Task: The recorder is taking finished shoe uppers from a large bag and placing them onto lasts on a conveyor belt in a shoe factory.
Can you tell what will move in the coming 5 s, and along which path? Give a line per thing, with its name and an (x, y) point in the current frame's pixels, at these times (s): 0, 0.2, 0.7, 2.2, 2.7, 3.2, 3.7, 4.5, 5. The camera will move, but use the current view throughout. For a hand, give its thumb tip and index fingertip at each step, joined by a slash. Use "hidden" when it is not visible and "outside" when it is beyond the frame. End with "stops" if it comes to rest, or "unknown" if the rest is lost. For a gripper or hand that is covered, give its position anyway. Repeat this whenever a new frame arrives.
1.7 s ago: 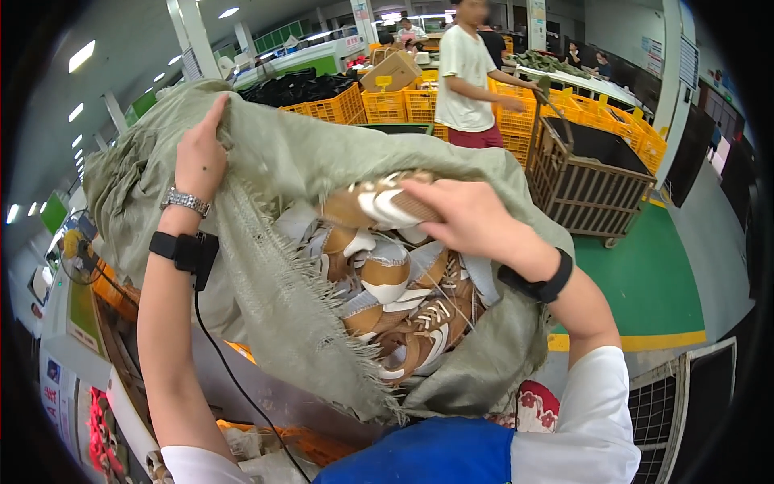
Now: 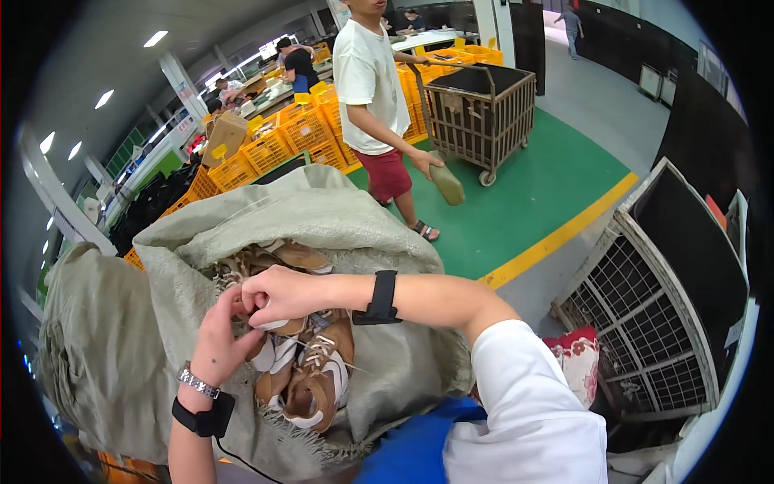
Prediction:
brown and white shoe upper: (264, 302) (267, 300) (265, 303) (265, 303) (265, 303) (265, 303) (274, 291) (264, 455) outside
brown and white shoe upper: hidden hidden hidden hidden hidden (318, 379) (318, 379) (319, 375) (331, 412)
green shoe last: (446, 180) (446, 180) (471, 208) hidden hidden hidden hidden hidden hidden
left hand: (259, 334)/(243, 291) (273, 351)/(261, 319) (273, 354)/(260, 321) unknown
right hand: (258, 323)/(260, 309) (268, 280)/(271, 275) (478, 219)/(491, 208) outside outside outside (317, 320)/(299, 304) (349, 348)/(339, 341) (367, 474)/(369, 459)

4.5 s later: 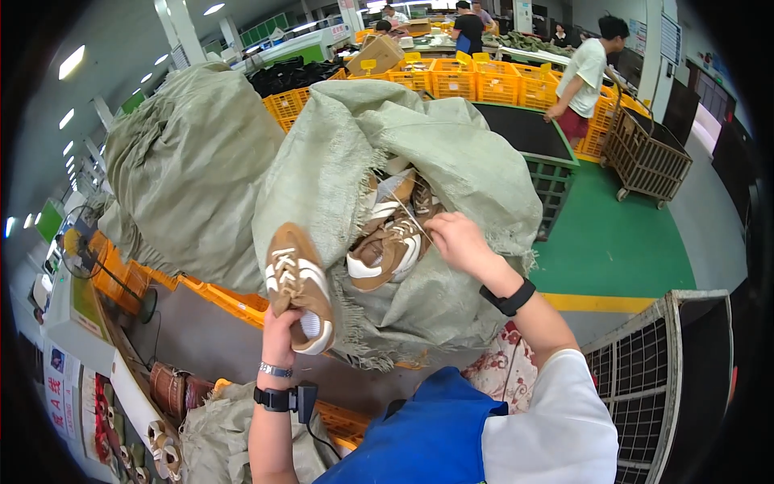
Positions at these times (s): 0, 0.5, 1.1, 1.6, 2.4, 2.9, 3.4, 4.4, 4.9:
brown and white shoe upper: (298, 287) (290, 357) (324, 386) (272, 411) (310, 357) (318, 330) (294, 223) outside outside
brown and white shoe upper: (389, 250) (384, 279) (344, 379) (287, 409) (318, 365) (349, 314) (317, 221) outside outside
brown and white shoe upper: hidden hidden hidden (403, 189) (437, 176) (420, 198) (413, 220) outside outside
left hand: (299, 313)/(298, 292) (299, 388)/(287, 366) (338, 413)/(308, 382) (284, 438)/(256, 416) (314, 389)/(284, 359) (329, 348)/(307, 327) (300, 238)/(303, 225) outside unknown
right hand: (434, 235)/(430, 226) (380, 343)/(394, 328) (366, 454)/(362, 446) (424, 184)/(414, 169) (440, 110)/(437, 120) (401, 150)/(402, 150) (397, 177)/(387, 159) outside/(139, 462) unknown

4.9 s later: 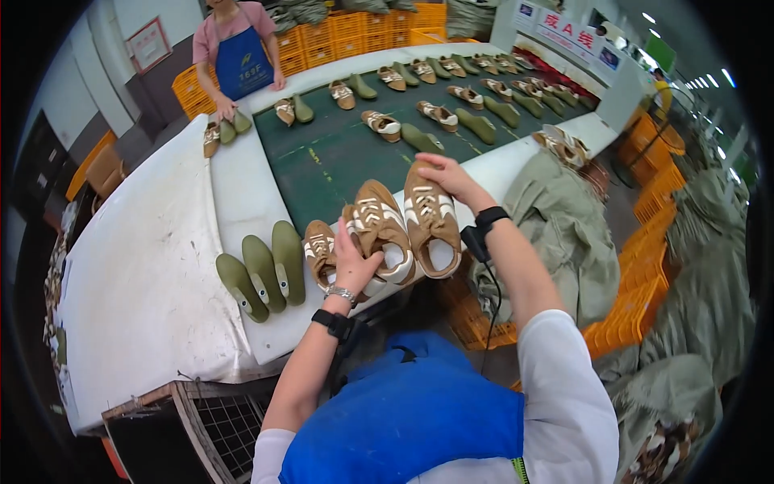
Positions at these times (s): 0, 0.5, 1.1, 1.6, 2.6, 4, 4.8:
brown and white shoe upper: (432, 218) (430, 241) (423, 220) (416, 209) hidden (334, 151) (314, 134)
green shoe last: (288, 260) (288, 260) (288, 260) (289, 250) (360, 167) (374, 158) (374, 158)
left hand: (380, 254)/(344, 219) (350, 276)/(337, 251) (294, 302)/(277, 271) (282, 264)/(262, 256) (276, 307)/(261, 279) (274, 305)/(264, 282) (267, 293)/(253, 274)
right hand: (422, 174)/(421, 159) (432, 222)/(431, 207) (439, 224)/(436, 207) (288, 255)/(290, 250) (371, 179)/(379, 173) (347, 176)/(355, 167) (321, 163)/(328, 154)

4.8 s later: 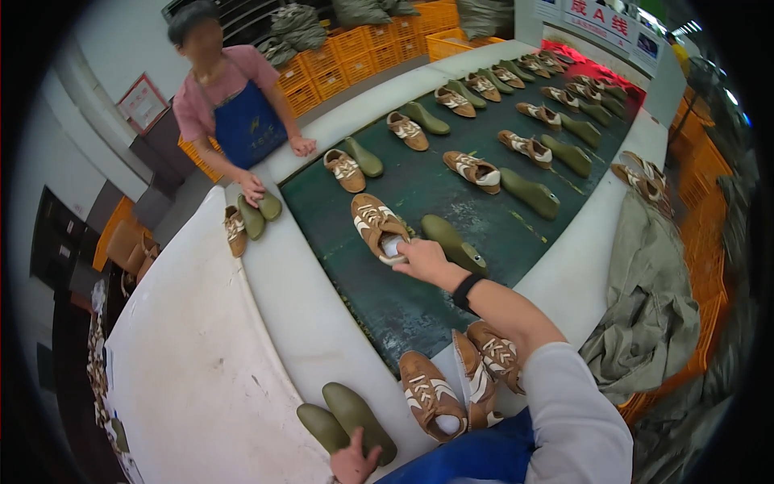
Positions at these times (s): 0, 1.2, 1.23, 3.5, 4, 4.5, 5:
brown and white shoe upper: (381, 227) (425, 361) (427, 359) (446, 201) stops
left hand: (373, 444)/(350, 424) (402, 413)/(409, 400) (412, 412)/(425, 397) (508, 436)/(494, 408) (644, 455)/(664, 445) (651, 454)/(667, 444) (643, 454)/(657, 447)
right hand: (402, 271)/(408, 256) (460, 409)/(439, 413) (460, 406)/(440, 406) (623, 391)/(630, 376) unknown

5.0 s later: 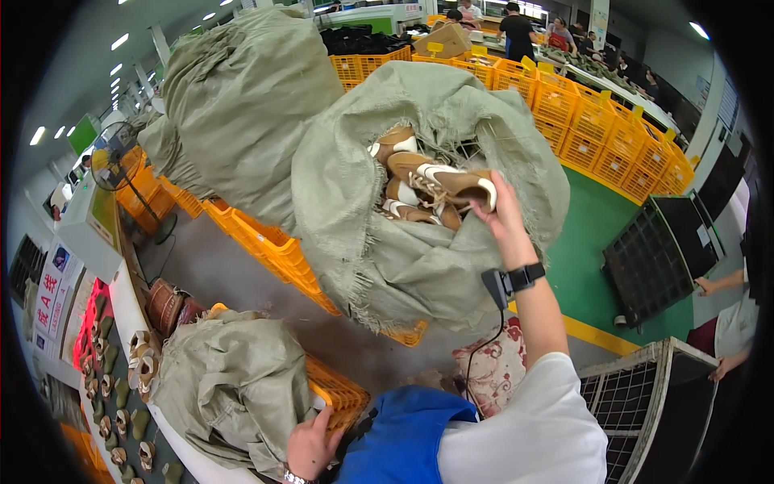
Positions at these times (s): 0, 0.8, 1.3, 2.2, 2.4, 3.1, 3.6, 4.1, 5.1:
brown and white shoe upper: (457, 186) outside hidden hidden hidden hidden hidden hidden hidden
left hand: (341, 432)/(331, 408) outside unknown
right hand: (495, 172)/(489, 174) (292, 461)/(292, 465) outside outside outside outside outside outside outside

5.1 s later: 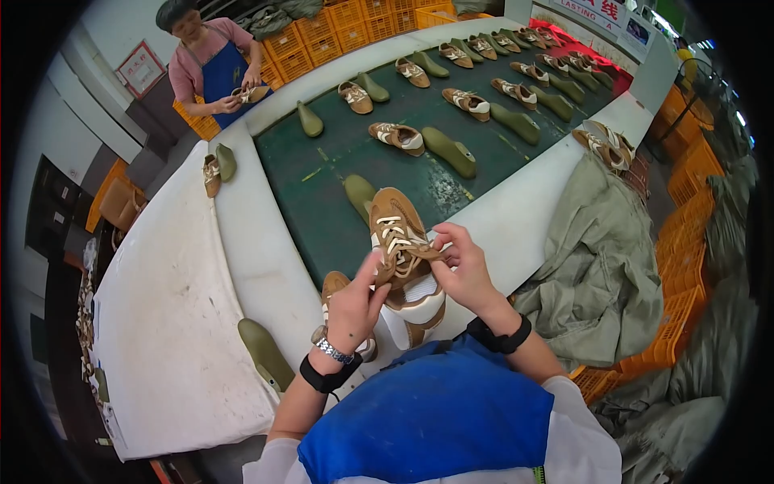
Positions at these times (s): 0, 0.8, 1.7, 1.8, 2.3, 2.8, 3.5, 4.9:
brown and white shoe upper: (386, 301) (386, 301) (378, 295) (381, 296) (582, 270) hidden hidden hidden
brown and white shoe upper: (404, 257) (318, 194) (318, 182) stops
brown and white shoe upper: (336, 296) (336, 296) (336, 296) (336, 296) (336, 296) (336, 296) (336, 296) (352, 314)
left hand: (385, 291)/(385, 259) (319, 212)/(307, 217) (296, 369)/(277, 357) (299, 373)/(281, 361) (378, 305)/(377, 284) (510, 297)/(526, 282) (457, 305)/(472, 291) (328, 400)/(309, 389)
right hand: (438, 261)/(438, 229) (477, 283)/(479, 270) (393, 293)/(391, 261) (393, 293)/(391, 261) (545, 262)/(534, 251) unknown

